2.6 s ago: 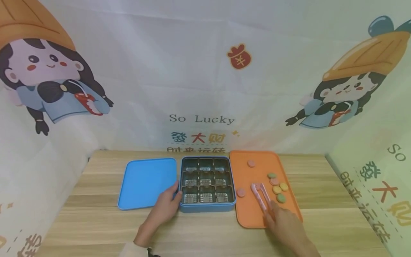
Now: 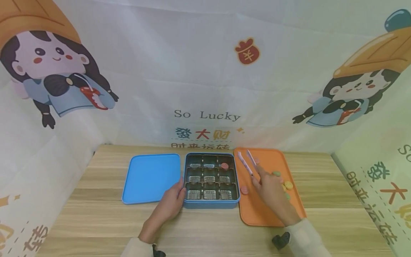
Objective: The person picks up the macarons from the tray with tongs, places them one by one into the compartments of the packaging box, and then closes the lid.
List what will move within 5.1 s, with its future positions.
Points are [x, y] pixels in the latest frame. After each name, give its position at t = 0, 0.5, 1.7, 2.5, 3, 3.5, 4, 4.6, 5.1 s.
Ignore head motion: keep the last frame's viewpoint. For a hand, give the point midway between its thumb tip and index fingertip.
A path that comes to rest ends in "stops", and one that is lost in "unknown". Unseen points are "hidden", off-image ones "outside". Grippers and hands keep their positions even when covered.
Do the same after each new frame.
pink tongs: [248, 163] [260, 168] [252, 163] [225, 169] [220, 169] [218, 169] [227, 167] [252, 180] [256, 197]
pink macaron: [256, 161] [257, 161] [248, 155] [219, 159] [214, 162] [211, 164] stops
right hand: [245, 168] [255, 172] [249, 172] [226, 176] [221, 173] [220, 173] [229, 172] [252, 184] [258, 199]

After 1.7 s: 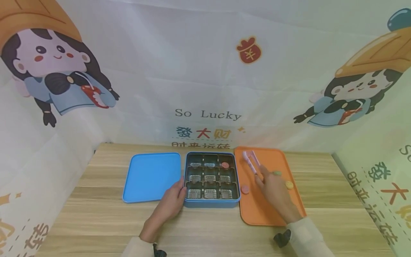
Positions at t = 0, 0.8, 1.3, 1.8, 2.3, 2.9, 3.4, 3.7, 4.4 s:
pink tongs: [252, 163] [225, 168] [220, 168] [219, 169] [227, 167] [252, 180] [256, 196] stops
pink macaron: [249, 154] [220, 159] [215, 161] [212, 163] stops
right hand: [249, 171] [226, 175] [222, 173] [221, 172] [229, 171] [253, 184] [259, 198] stops

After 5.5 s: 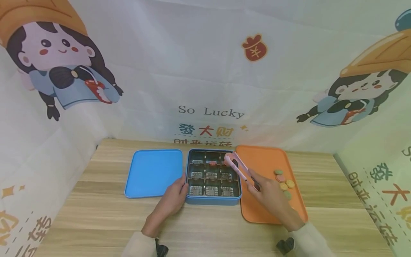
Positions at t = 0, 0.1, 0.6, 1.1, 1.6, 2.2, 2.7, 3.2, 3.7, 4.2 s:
pink tongs: [238, 167] [234, 166] [215, 161] [207, 162] [206, 164] [237, 159] [271, 169] [285, 180] [284, 180] [275, 174]
pink macaron: [230, 156] [225, 156] [208, 153] [200, 155] [196, 162] stops
green macaron: [278, 172] [278, 172] [278, 172] [278, 172] [278, 172] [278, 172] [278, 172] [278, 172] [280, 171] [270, 165]
right hand: [240, 173] [236, 171] [218, 166] [210, 168] [210, 169] [236, 165] [267, 177] [280, 182] [279, 182] [269, 179]

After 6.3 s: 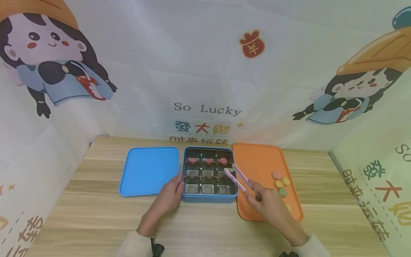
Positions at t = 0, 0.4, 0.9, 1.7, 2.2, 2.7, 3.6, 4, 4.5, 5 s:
pink tongs: [238, 179] [248, 176] [280, 183] [281, 185] [276, 181] [259, 175] [239, 176] [230, 175] [223, 177] [222, 178]
pink macaron: [277, 176] [277, 176] [277, 176] [276, 175] [270, 171] [253, 165] [231, 166] [222, 167] [215, 169] [213, 171]
right hand: [240, 183] [248, 183] [275, 188] [275, 187] [271, 185] [257, 180] [240, 181] [232, 181] [225, 182] [224, 182]

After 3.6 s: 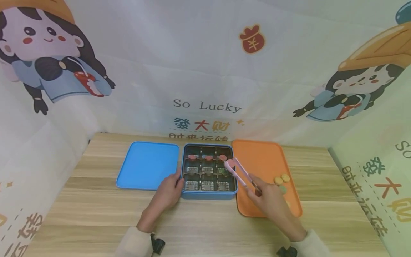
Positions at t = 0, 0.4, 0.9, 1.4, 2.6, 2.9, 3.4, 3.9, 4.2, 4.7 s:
pink tongs: [238, 173] [229, 172] [223, 175] [221, 176] [224, 177] [237, 172] [263, 171] [285, 185] [287, 189] [282, 187]
pink macaron: [231, 163] [222, 164] [214, 166] [212, 168] [209, 171] stops
right hand: [239, 178] [232, 178] [225, 179] [223, 180] [227, 180] [238, 182] [261, 177] [278, 186] [282, 190] [277, 189]

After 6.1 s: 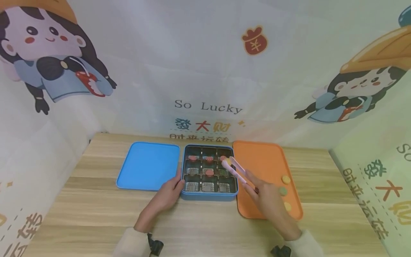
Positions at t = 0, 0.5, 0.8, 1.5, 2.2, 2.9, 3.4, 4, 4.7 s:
pink tongs: [236, 171] [222, 172] [214, 175] [202, 179] [201, 178] [201, 177] [202, 178] [234, 174] [270, 185]
yellow macaron: [227, 161] [213, 165] [204, 168] [192, 172] stops
right hand: [237, 175] [224, 175] [217, 178] [206, 179] [204, 178] [204, 177] [207, 178] [236, 178] [267, 189]

